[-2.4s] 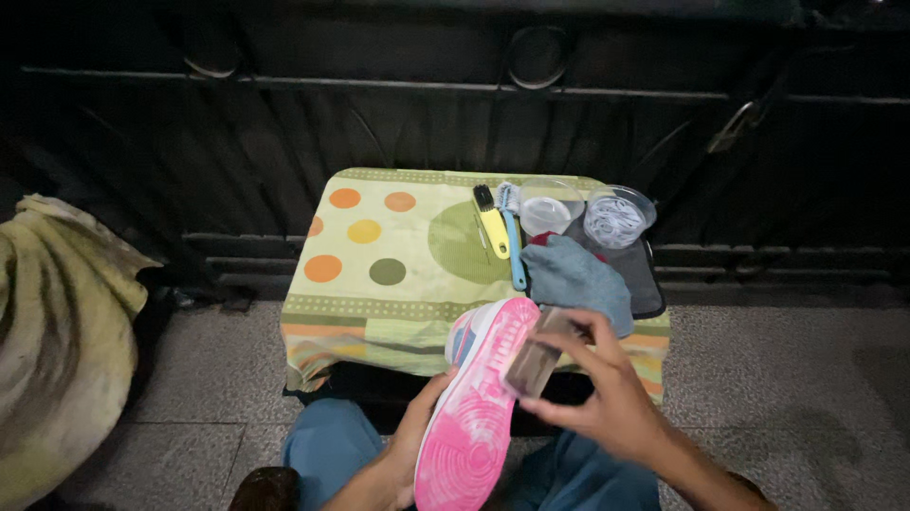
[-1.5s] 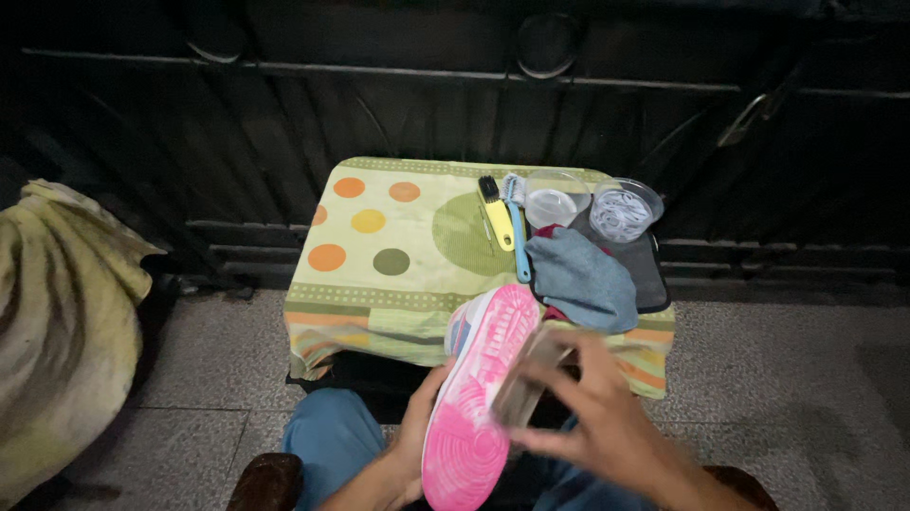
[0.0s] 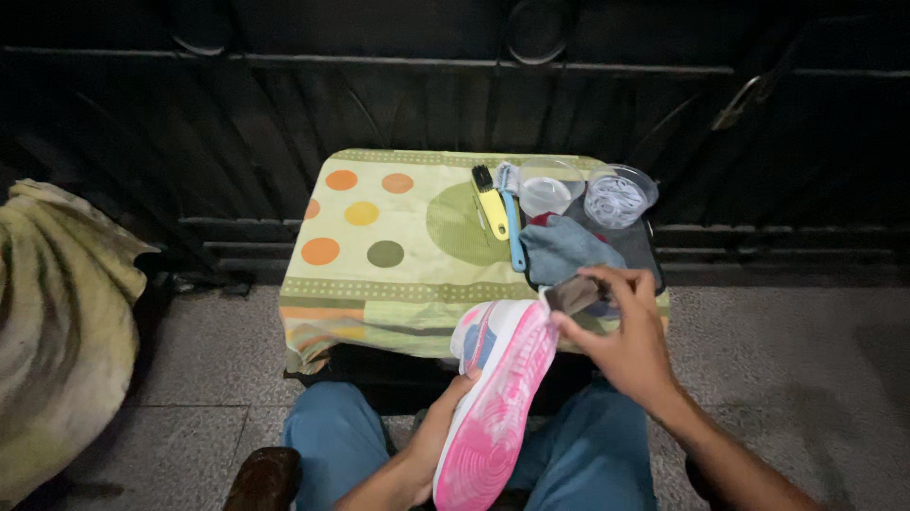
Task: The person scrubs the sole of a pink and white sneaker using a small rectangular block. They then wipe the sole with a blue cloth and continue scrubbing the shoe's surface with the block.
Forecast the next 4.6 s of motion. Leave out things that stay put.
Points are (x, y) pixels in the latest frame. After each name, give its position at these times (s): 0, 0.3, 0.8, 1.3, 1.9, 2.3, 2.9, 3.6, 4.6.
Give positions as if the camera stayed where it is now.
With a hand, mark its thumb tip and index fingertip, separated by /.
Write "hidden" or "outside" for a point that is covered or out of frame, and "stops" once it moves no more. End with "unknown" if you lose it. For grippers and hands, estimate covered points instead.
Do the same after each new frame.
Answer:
pink and white sneaker: (492, 400) (491, 398) (483, 394) (496, 405) (488, 397) (488, 394) (483, 388) (486, 391) (479, 375)
rectangular wooden block brush: (573, 295) (563, 307) (529, 359) (572, 297) (557, 311) (560, 312) (527, 354) (539, 341) (539, 342)
left hand: (475, 373)/(511, 385) (475, 373)/(508, 384) (466, 364)/(510, 368) (483, 375)/(511, 385) (471, 364)/(505, 385) (472, 363)/(508, 376) (467, 358)/(510, 359) (470, 360)/(509, 374) (456, 347)/(493, 353)
right hand: (557, 322)/(579, 272) (545, 341)/(565, 285) (514, 417)/(518, 347) (555, 338)/(574, 279) (542, 350)/(555, 292) (540, 356)/(554, 294) (509, 408)/(522, 342) (516, 391)/(533, 331) (523, 391)/(531, 329)

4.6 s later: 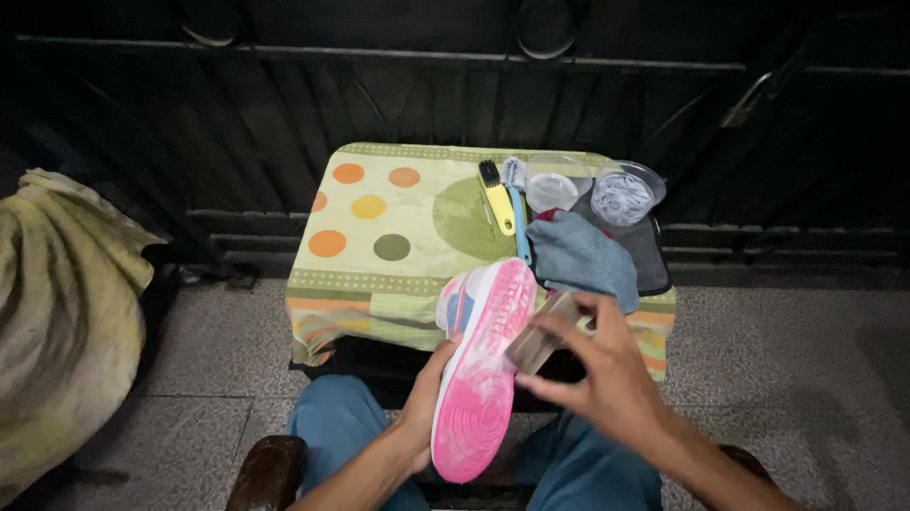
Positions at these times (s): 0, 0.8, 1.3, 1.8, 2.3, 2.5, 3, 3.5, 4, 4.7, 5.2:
pink and white sneaker: (481, 366) (438, 317) (431, 308) (420, 290) (422, 306) (422, 310) (416, 308) (389, 308) (408, 310) (414, 308) (423, 316)
rectangular wooden block brush: (540, 334) (555, 164) (566, 132) (543, 194) (476, 332) (462, 381) (472, 377) (488, 355) (484, 368) (475, 380) (469, 378)
left hand: (458, 339)/(495, 344) (406, 301)/(441, 297) (398, 295)/(437, 296) (389, 285)/(429, 282) (390, 297)/(435, 287) (389, 300)/(435, 296) (380, 305)/(418, 290) (350, 313)/(386, 290) (361, 306)/(408, 291) (378, 306)/(418, 288) (409, 313)/(416, 309)
right hand: (524, 382)/(533, 321) (549, 192)/(542, 161) (560, 166)/(559, 126) (523, 232)/(538, 176) (468, 386)/(467, 331) (461, 434)/(450, 374) (463, 434)/(460, 373) (465, 407)/(480, 348) (472, 422)/(484, 363) (466, 436)/(471, 377) (467, 432)/(460, 377)

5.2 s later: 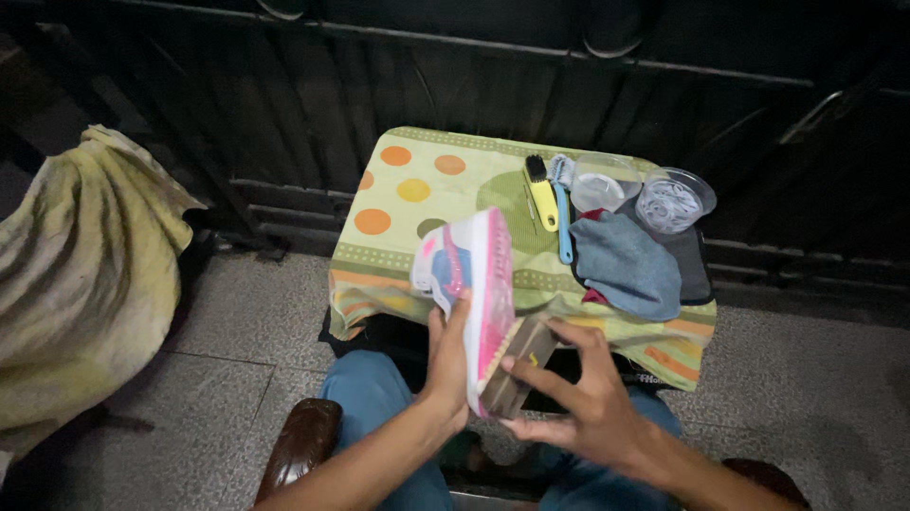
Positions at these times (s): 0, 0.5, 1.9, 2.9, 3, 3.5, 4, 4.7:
pink and white sneaker: (473, 302) (480, 305) (454, 295) (485, 311) (483, 309) (514, 332) stops
rectangular wooden block brush: (516, 366) (512, 378) (512, 384) (534, 349) (511, 389) (524, 378) (521, 366) (528, 368)
left hand: (463, 297)/(465, 295) (481, 302)/(472, 294) (419, 289)/(456, 277) (456, 301)/(501, 297) (454, 299)/(506, 303) (493, 308)/(540, 337) stops
right hand: (509, 419)/(510, 363) (513, 435)/(500, 381) (507, 439)/(513, 382) (518, 408)/(537, 347) (504, 448)/(502, 387) (519, 432)/(513, 381) (512, 418)/(510, 363) (517, 424)/(516, 365)

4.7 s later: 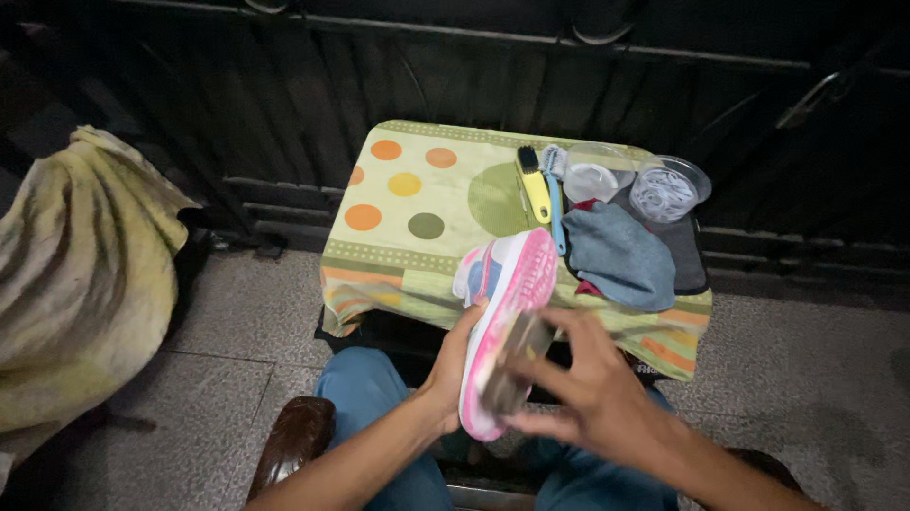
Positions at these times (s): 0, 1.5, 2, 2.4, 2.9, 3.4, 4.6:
pink and white sneaker: (502, 325) (491, 311) (485, 309) (460, 295) (448, 277) (458, 280) (467, 284)
rectangular wooden block brush: (516, 362) (528, 345) (521, 382) (527, 335) (515, 353) (522, 346) (516, 358)
left hand: (484, 303)/(529, 327) (467, 294)/(518, 297) (460, 291)/(499, 295) (446, 309)/(441, 278) (460, 298)/(419, 273) (470, 298)/(426, 269) (464, 298)/(445, 266)
right hand: (506, 418)/(503, 359) (511, 395)/(516, 342) (515, 434)/(514, 379) (505, 383)/(522, 327) (507, 378)/(521, 338) (506, 369)/(524, 331) (503, 385)/(521, 335)

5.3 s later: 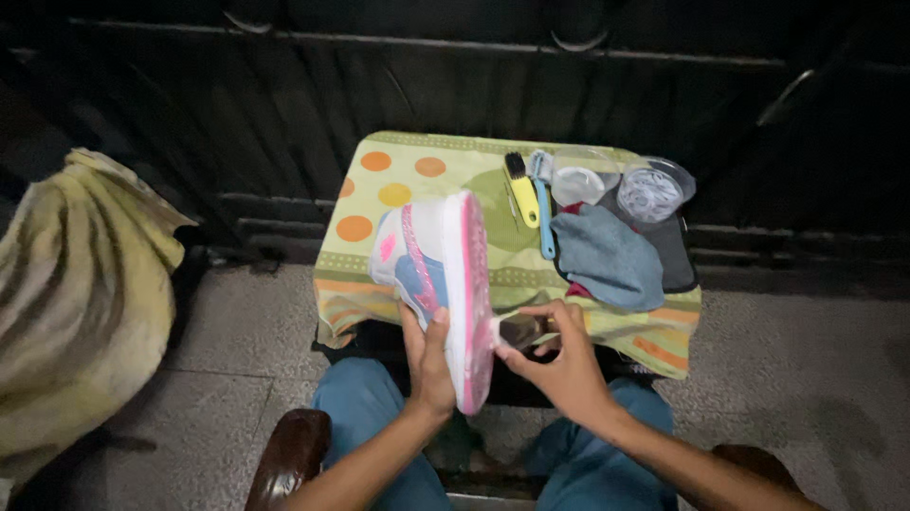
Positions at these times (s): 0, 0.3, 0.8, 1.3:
pink and white sneaker: (444, 290) (458, 297) (465, 303) (461, 305)
rectangular wooden block brush: (518, 332) (526, 321) (526, 326) (511, 352)
left hand: (440, 314)/(421, 276) (451, 313)/(440, 281) stops
right hand: (503, 350)/(520, 314) (514, 344)/(531, 300) (504, 361)/(520, 312) (495, 384)/(509, 332)

